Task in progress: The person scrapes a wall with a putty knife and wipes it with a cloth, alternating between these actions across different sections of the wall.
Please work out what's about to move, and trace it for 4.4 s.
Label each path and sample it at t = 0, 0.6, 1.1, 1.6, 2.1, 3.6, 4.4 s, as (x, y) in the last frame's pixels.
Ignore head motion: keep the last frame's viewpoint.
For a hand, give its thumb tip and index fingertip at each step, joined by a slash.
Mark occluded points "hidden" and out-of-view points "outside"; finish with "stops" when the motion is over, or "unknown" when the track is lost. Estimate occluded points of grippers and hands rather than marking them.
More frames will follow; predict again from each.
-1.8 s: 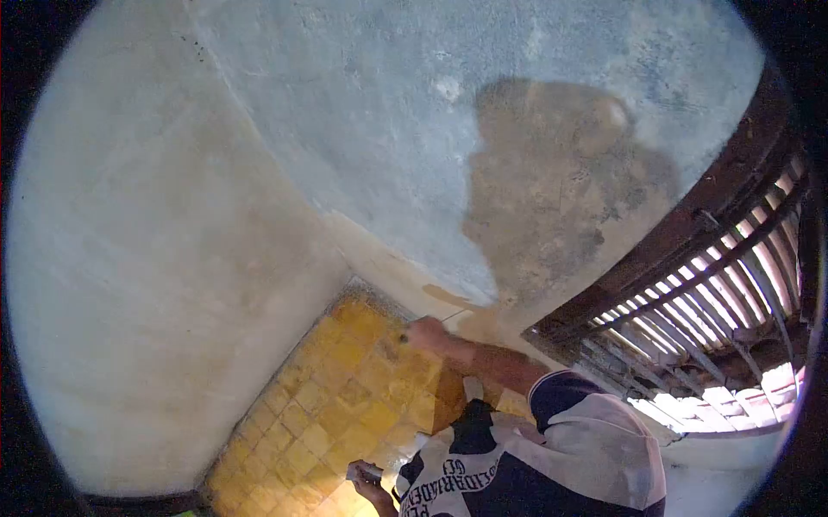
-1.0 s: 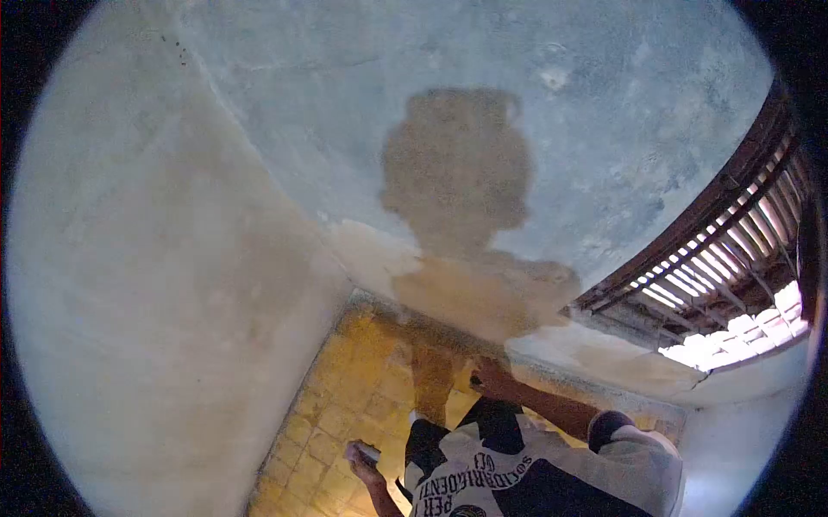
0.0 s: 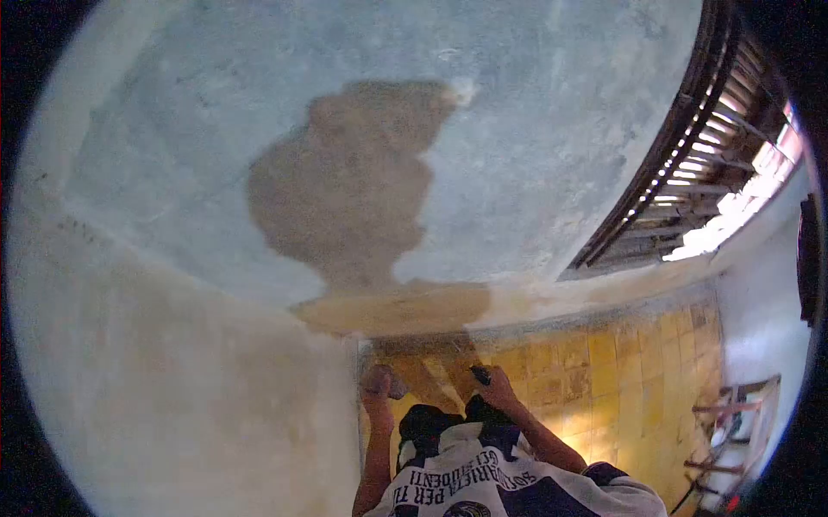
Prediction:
black-handled putty knife: (475, 370) (484, 333) (477, 325) (502, 313) (511, 308) (496, 313) (503, 319)
folded grey cloth: (386, 383) (308, 328) (320, 282) (321, 265) (318, 265) (313, 261) (311, 258)
left hand: (388, 377)/(384, 371) (314, 327)/(315, 322) (323, 267)/(330, 261) (327, 277)/(341, 258) (335, 281)/(347, 260) (332, 278)/(339, 264) (327, 276)/(332, 266)
right hand: (474, 375)/(478, 369) (475, 334)/(478, 329) (465, 325)/(485, 317) (500, 308)/(516, 300) (515, 304)/(526, 298) stops

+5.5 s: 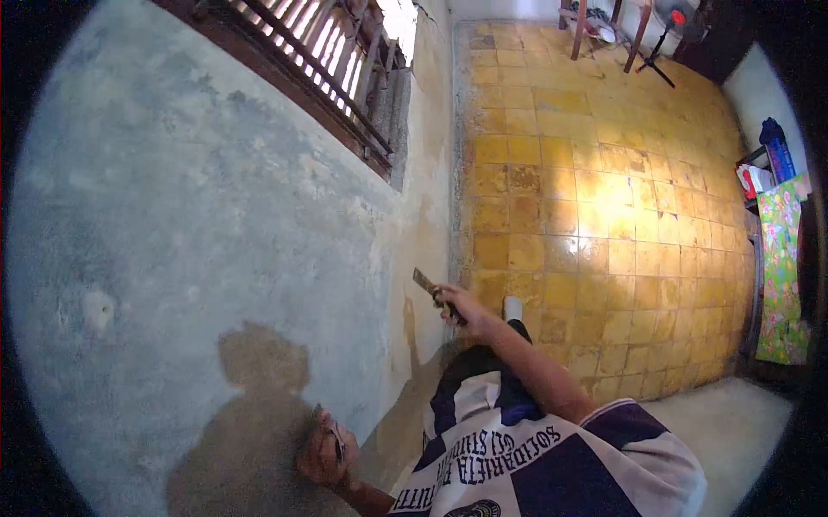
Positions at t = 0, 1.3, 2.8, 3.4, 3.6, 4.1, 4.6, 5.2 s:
black-handled putty knife: (437, 295) (407, 266) (414, 266) (412, 247) (413, 236) (420, 269) (411, 239) (409, 280)
folded grey cloth: (331, 442) (336, 401) (335, 397) (334, 393) (333, 397) (334, 400) (337, 400) (332, 412)
left hand: (336, 428)/(327, 429) (347, 390)/(334, 384) (351, 389)/(339, 379) (352, 381)/(344, 376) (349, 381)/(340, 380) (350, 389)/(335, 376) (352, 390)/(341, 384) (351, 406)/(338, 396)
right hand: (440, 299)/(435, 290) (402, 263)/(404, 239) (414, 281)/(402, 250) (408, 261)/(404, 234) (407, 247)/(406, 219) (420, 283)/(405, 256) (406, 247)/(406, 220) (409, 297)/(402, 265)

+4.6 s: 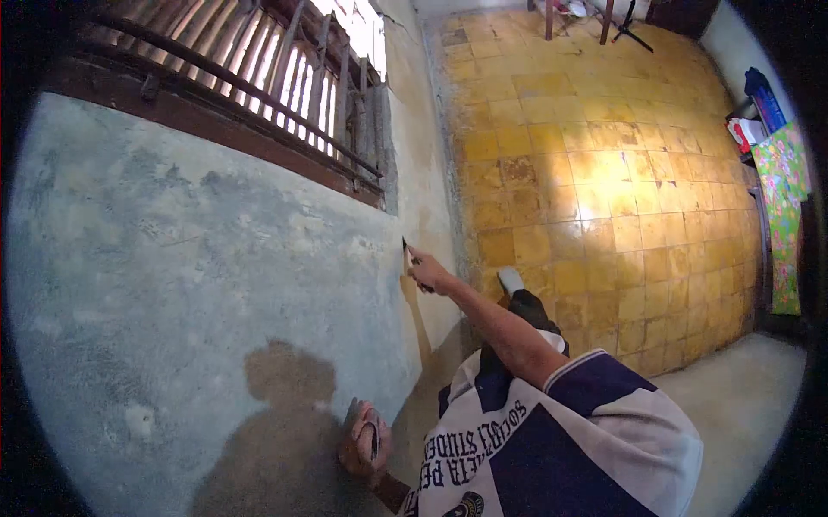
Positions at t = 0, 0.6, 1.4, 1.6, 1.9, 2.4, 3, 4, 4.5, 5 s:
black-handled putty knife: (414, 262) (416, 312) (405, 274) (433, 289) (454, 298) (422, 307) (419, 248) (489, 303) (532, 351) (448, 354)
folded grey cloth: (366, 433) (363, 446) (393, 469) (407, 468) (388, 473) (358, 440) (374, 447) (372, 448) (475, 438) (493, 441)
left hand: (379, 422)/(368, 418) (379, 439)/(366, 431) (414, 459)/(399, 457) (424, 460)/(410, 458) (402, 465)/(387, 463) (364, 434)/(358, 426) (355, 436)/(364, 434) (391, 435)/(376, 435) (484, 433)/(476, 432) (495, 428)/(495, 429)
right hand: (410, 271)/(406, 244) (419, 328)/(408, 298) (415, 283)/(416, 278) (431, 299)/(437, 295) (442, 309)/(448, 299) (426, 319)/(412, 287) (415, 256)/(412, 233) (514, 296)/(513, 303) (526, 363)/(527, 347) (477, 381)/(462, 382)

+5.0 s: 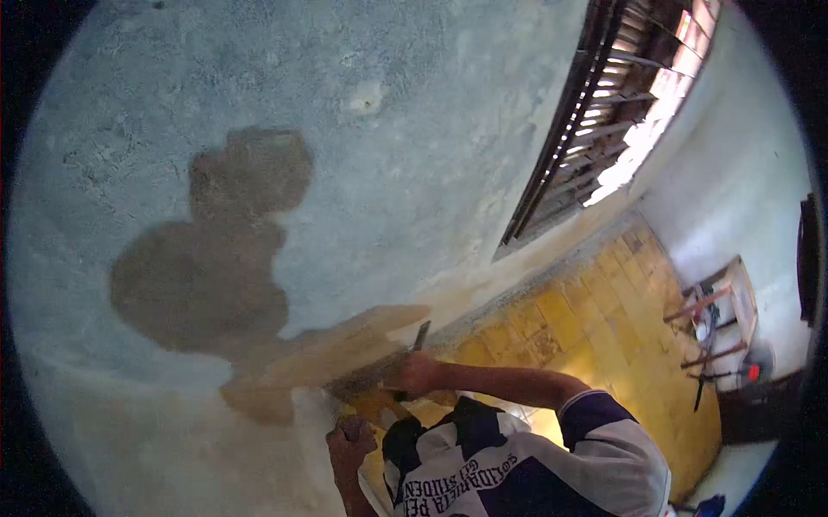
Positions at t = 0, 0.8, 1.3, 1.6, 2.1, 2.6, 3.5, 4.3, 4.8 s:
black-handled putty knife: (414, 354) (433, 358) (485, 358) (497, 374) (441, 322) (441, 306) (460, 303) (501, 401) (521, 441)
folded grey cloth: (352, 429) (385, 456) (324, 411) (311, 384) (318, 308) (307, 306) (293, 313) (333, 329) (408, 409)
left hand: (369, 425)/(362, 426) (394, 449)/(386, 446) (334, 408)/(326, 401) (321, 381)/(317, 375) (335, 305)/(335, 302) (314, 300)/(317, 297) (308, 303)/(309, 290) (355, 337)/(360, 324) (411, 404)/(418, 390)
right hand: (401, 389)/(394, 378) (436, 393)/(420, 384) (471, 366)/(487, 354) (486, 383)/(494, 387) (439, 335)/(452, 318) (446, 293)/(456, 286) (464, 292)/(466, 284) (492, 412)/(503, 402) (520, 449)/(524, 445)

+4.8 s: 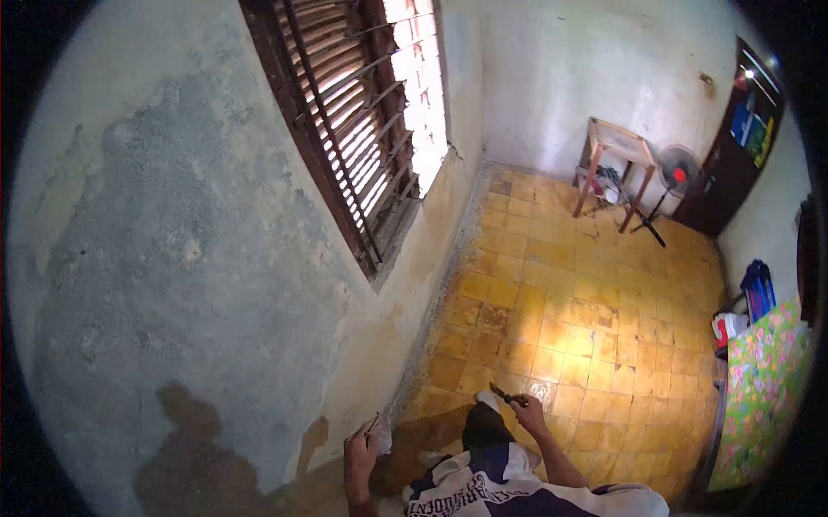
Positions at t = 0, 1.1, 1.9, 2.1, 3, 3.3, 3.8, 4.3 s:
black-handled putty knife: (507, 397) (398, 373) (373, 376) (364, 347) (384, 365) (387, 370) (383, 367) (428, 325)
folded grey cloth: (376, 434) (413, 459) (419, 452) (424, 448) (474, 422) (481, 415) (485, 417) (498, 409)
left hand: (375, 429)/(373, 417) (417, 455)/(405, 451) (414, 443)/(407, 446) (420, 441)/(411, 443) (470, 415)/(464, 422) (475, 407)/(470, 414) (480, 409)/(474, 415) (491, 405)/(484, 412)
right hand: (511, 402)/(513, 397) (410, 408)/(402, 396) (387, 397)/(381, 390) (383, 380)/(379, 376) (398, 376)/(395, 376) (397, 385)/(391, 388) (391, 382)/(388, 383) (437, 346)/(429, 345)

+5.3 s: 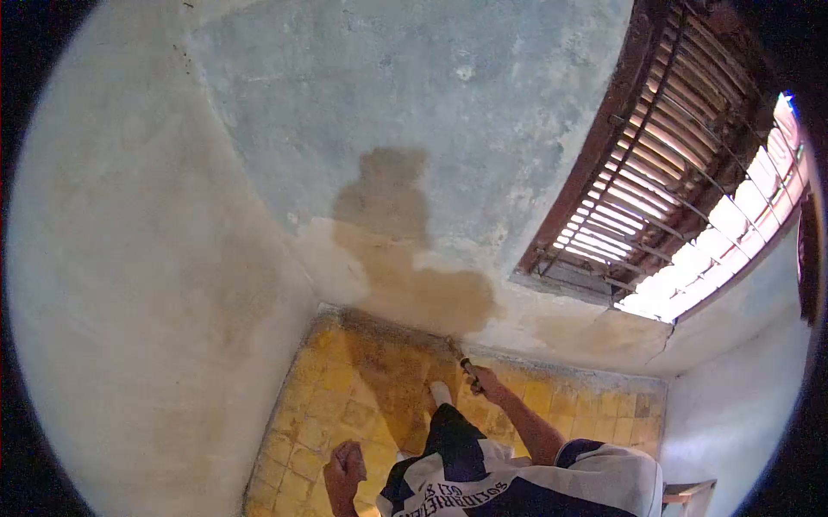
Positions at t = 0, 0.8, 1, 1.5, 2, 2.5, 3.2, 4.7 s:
black-handled putty knife: (467, 367) (455, 336) (438, 336) (445, 275) (442, 257) (444, 261) (470, 300) (656, 433)
folded grey cloth: (349, 460) (340, 361) (341, 301) (371, 222) (365, 178) (366, 166) (377, 188) (674, 392)
left hand: (352, 455)/(351, 450) (334, 353)/(331, 349) (339, 293)/(336, 289) (370, 219)/(374, 225) (366, 181)/(368, 181) (362, 167)/(370, 170) (371, 188)/(380, 188) (673, 396)/(674, 392)
right hand: (471, 365)/(466, 373) (463, 328)/(455, 329) (444, 328)/(443, 326) (437, 272)/(453, 272) (438, 249)/(458, 252) (444, 255)/(464, 257) (468, 291)/(480, 296) (657, 430)/(655, 431)

